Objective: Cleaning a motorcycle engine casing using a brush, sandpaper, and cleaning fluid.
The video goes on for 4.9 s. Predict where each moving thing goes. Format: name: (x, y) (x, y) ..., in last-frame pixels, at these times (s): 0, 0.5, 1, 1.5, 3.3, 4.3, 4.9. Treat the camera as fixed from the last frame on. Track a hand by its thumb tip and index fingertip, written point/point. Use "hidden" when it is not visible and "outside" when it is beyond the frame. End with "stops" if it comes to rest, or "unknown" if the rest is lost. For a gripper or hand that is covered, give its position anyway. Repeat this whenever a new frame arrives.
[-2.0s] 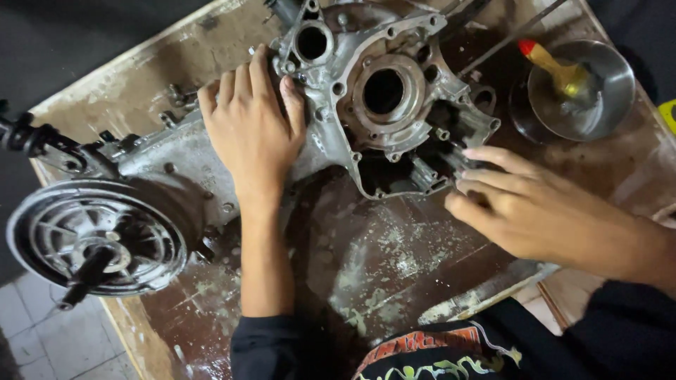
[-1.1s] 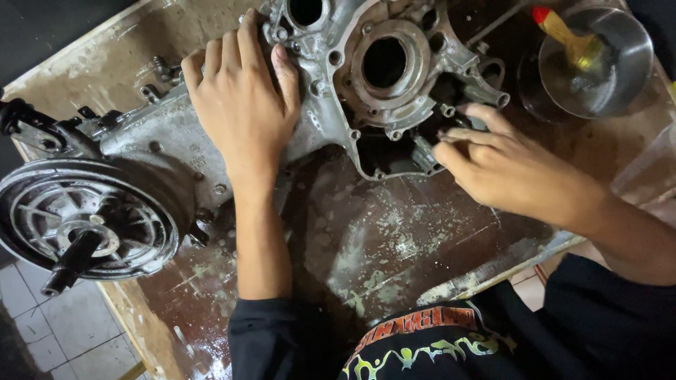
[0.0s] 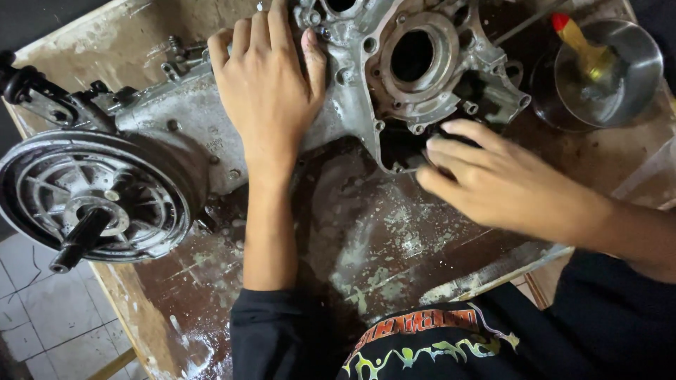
folded reddish-brown sandpaper: (444, 142) (414, 157) (424, 138) (575, 105) hidden (395, 158) (418, 169)
right hand: (454, 179)/(424, 167) (426, 180)/(412, 173) (419, 172)/(415, 168) (620, 113)/(625, 102) unknown

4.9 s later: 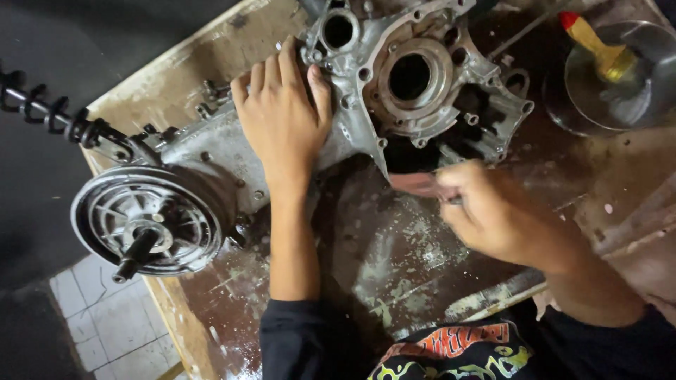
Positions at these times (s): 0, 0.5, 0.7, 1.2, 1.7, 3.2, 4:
folded reddish-brown sandpaper: (420, 185) (422, 157) (421, 150) (419, 131) (402, 47) (397, 64) (409, 114)
right hand: (448, 200)/(450, 183) (433, 153)/(420, 143) (445, 139)/(427, 128) (438, 134)/(432, 129) (426, 39)/(412, 4) (422, 54)/(419, 36) (422, 113)/(412, 104)

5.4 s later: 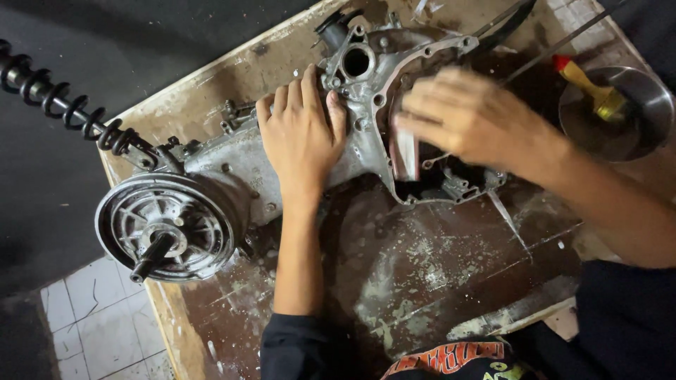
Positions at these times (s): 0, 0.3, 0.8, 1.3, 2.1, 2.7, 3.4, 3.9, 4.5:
folded reddish-brown sandpaper: (405, 151) (397, 128) (378, 131) (397, 110) (389, 128) (446, 74) (519, 28) (422, 72) (410, 95)
left hand: (331, 92)/(305, 63) (331, 91)/(305, 62) (331, 90)/(305, 61) (326, 92)/(301, 65) (327, 94)/(302, 70) (327, 97)/(300, 72) (363, 194)/(340, 153) (343, 128)/(296, 92) (338, 140)/(299, 91)
right hand: (414, 120)/(400, 122) (413, 109)/(399, 105) (403, 107)/(401, 108) (399, 92)/(398, 93) (406, 109)/(392, 108) (465, 89)/(461, 78) (493, 72)/(486, 36) (422, 96)/(416, 76) (428, 114)/(406, 96)

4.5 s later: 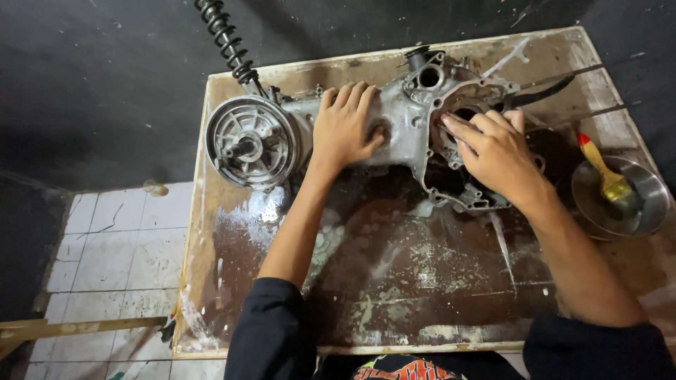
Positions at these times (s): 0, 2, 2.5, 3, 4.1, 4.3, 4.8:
left hand: (380, 137)/(368, 88) (367, 144)/(352, 102) (387, 85)/(358, 77) (387, 79)/(355, 64) (368, 89)/(345, 87) stops

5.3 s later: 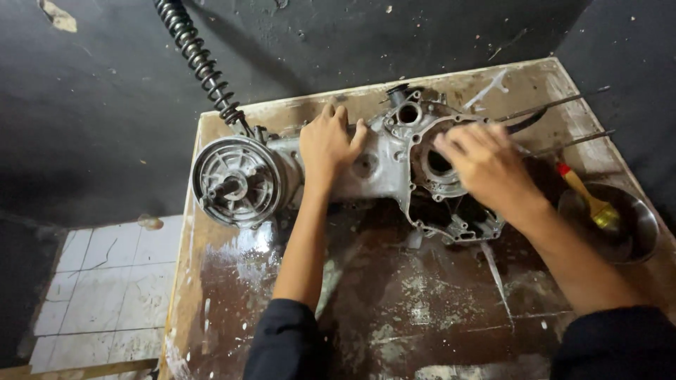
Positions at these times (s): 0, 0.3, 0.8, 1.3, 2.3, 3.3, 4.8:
folded reddish-brown sandpaper: (440, 141) (439, 162) (440, 148) (440, 134) (489, 194) (515, 184) (484, 135)
left hand: (362, 120)/(342, 120) (360, 121)/(339, 118) (360, 121)/(338, 121) (361, 122)/(339, 120) (415, 158)/(403, 112) (419, 160)/(417, 120) (423, 164)/(424, 122)
right hand: (454, 149)/(434, 144) (446, 155)/(443, 156) (437, 153)/(432, 151) (439, 146)/(439, 149) (489, 207)/(481, 185) (522, 205)/(508, 186) (502, 160)/(489, 138)

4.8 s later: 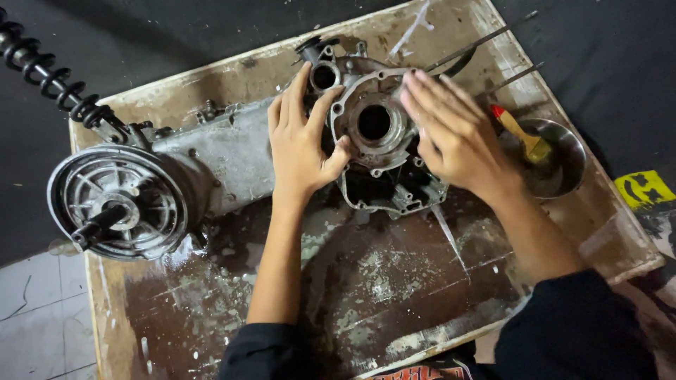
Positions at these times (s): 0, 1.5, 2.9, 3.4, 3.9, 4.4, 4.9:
folded reddish-brown sandpaper: (407, 90) (358, 84) hidden (528, 145) (412, 136) (422, 109) (444, 174)
left hand: (346, 139)/(336, 88) (346, 142)/(309, 81) (305, 120)/(273, 95) stops
right hand: (431, 116)/(413, 93) (376, 106)/(363, 68) (519, 181)/(509, 171) (517, 161)/(515, 150) (426, 150)/(415, 131) (429, 136)/(422, 125) (464, 203)/(436, 173)

